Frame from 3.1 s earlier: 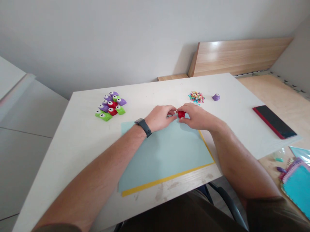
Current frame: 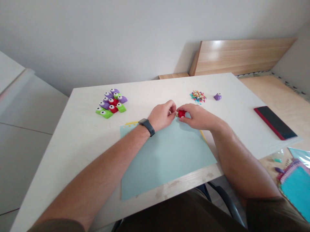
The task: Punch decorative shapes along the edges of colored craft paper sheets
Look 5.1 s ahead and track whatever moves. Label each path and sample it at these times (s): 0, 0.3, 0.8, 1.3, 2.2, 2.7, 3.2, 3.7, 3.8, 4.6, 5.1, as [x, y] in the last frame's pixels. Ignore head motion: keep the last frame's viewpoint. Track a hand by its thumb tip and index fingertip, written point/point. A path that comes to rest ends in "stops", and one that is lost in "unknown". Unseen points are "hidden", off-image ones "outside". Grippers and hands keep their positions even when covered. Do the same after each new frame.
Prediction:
left hand: [175, 113]/[175, 112] [174, 113]/[175, 112] [175, 113]/[175, 111] [173, 112]/[173, 111] [195, 97]/[195, 96] [175, 110]/[176, 109] [170, 118]/[170, 119] stops

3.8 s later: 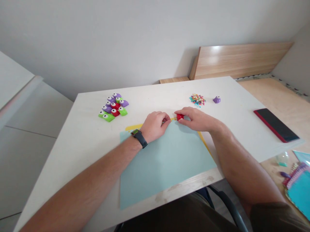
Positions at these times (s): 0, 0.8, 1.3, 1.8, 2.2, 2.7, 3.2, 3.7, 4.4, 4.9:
left hand: [170, 121]/[170, 122] [170, 121]/[170, 123] [170, 121]/[170, 123] [180, 127]/[175, 118] [183, 128]/[179, 117] [182, 127]/[178, 120] [182, 127]/[178, 119] [182, 126]/[176, 120] [181, 130]/[178, 116] [173, 120]/[173, 118]
right hand: [180, 121]/[174, 115] [180, 123]/[177, 120] [180, 124]/[178, 121] [181, 123]/[178, 121] [180, 124]/[177, 122] [180, 125]/[178, 123] [179, 123]/[177, 122] [179, 124]/[177, 123] [178, 124]/[174, 120] [179, 119]/[174, 114]

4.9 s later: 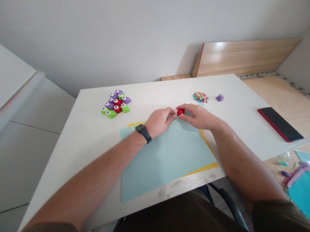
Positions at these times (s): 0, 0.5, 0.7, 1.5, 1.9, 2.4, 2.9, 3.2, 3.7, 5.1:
red craft punch: [181, 112] [180, 112] [180, 112] [179, 113] [179, 113] [179, 113] [180, 116] [180, 117] [181, 117] [188, 115]
left hand: [175, 118]/[176, 116] [175, 117]/[176, 118] [175, 117]/[175, 118] [175, 117]/[175, 119] [175, 117]/[175, 119] [175, 118]/[176, 119] [174, 120]/[175, 118] [174, 118]/[175, 117] [176, 112]/[177, 113] [190, 100]/[186, 108]
right hand: [182, 116]/[176, 111] [180, 115]/[175, 113] [180, 115]/[175, 112] [181, 117]/[173, 113] [180, 115]/[175, 114] [180, 115]/[175, 114] [180, 113]/[177, 119] [182, 111]/[181, 113] [181, 113]/[184, 115] [184, 116]/[185, 116]

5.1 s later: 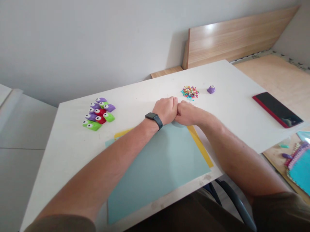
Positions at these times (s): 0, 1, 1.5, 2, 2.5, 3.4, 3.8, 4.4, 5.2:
red craft punch: [177, 114] [170, 117] [169, 115] [167, 115] [165, 113] [178, 105] [180, 112] [177, 115] [176, 116]
light blue paper sheet: [156, 164] [157, 163] [158, 163] [162, 164] [162, 165] [160, 163] [157, 164] [154, 170] [154, 171]
left hand: [178, 98]/[175, 107] [164, 120]/[162, 119] [162, 122]/[162, 123] [162, 121]/[162, 123] [162, 122]/[162, 124] [160, 121]/[160, 123] [162, 122]/[160, 123] [165, 119]/[164, 121] [164, 116]/[163, 119]
right hand: [173, 116]/[175, 115] [170, 119]/[169, 115] [171, 117]/[167, 115] [170, 116]/[165, 113] [168, 114]/[163, 112] [178, 103]/[176, 105] [174, 117]/[172, 117] [171, 120]/[169, 121] [171, 121]/[169, 121]

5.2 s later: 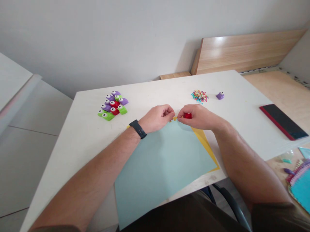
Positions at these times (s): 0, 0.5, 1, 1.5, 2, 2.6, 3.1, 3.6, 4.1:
red craft punch: [187, 115] [185, 119] [183, 119] [183, 119] [185, 117] [186, 114] [182, 110] [177, 115] [177, 115]
left hand: [176, 114]/[174, 117] [181, 104]/[178, 106] unknown
right hand: [182, 120]/[179, 120] [183, 122]/[181, 124] [183, 121]/[182, 124] [182, 121]/[182, 124] [183, 120]/[182, 122] [185, 110]/[178, 113] [180, 112]/[178, 109] [177, 115]/[177, 114] [176, 116]/[177, 114]

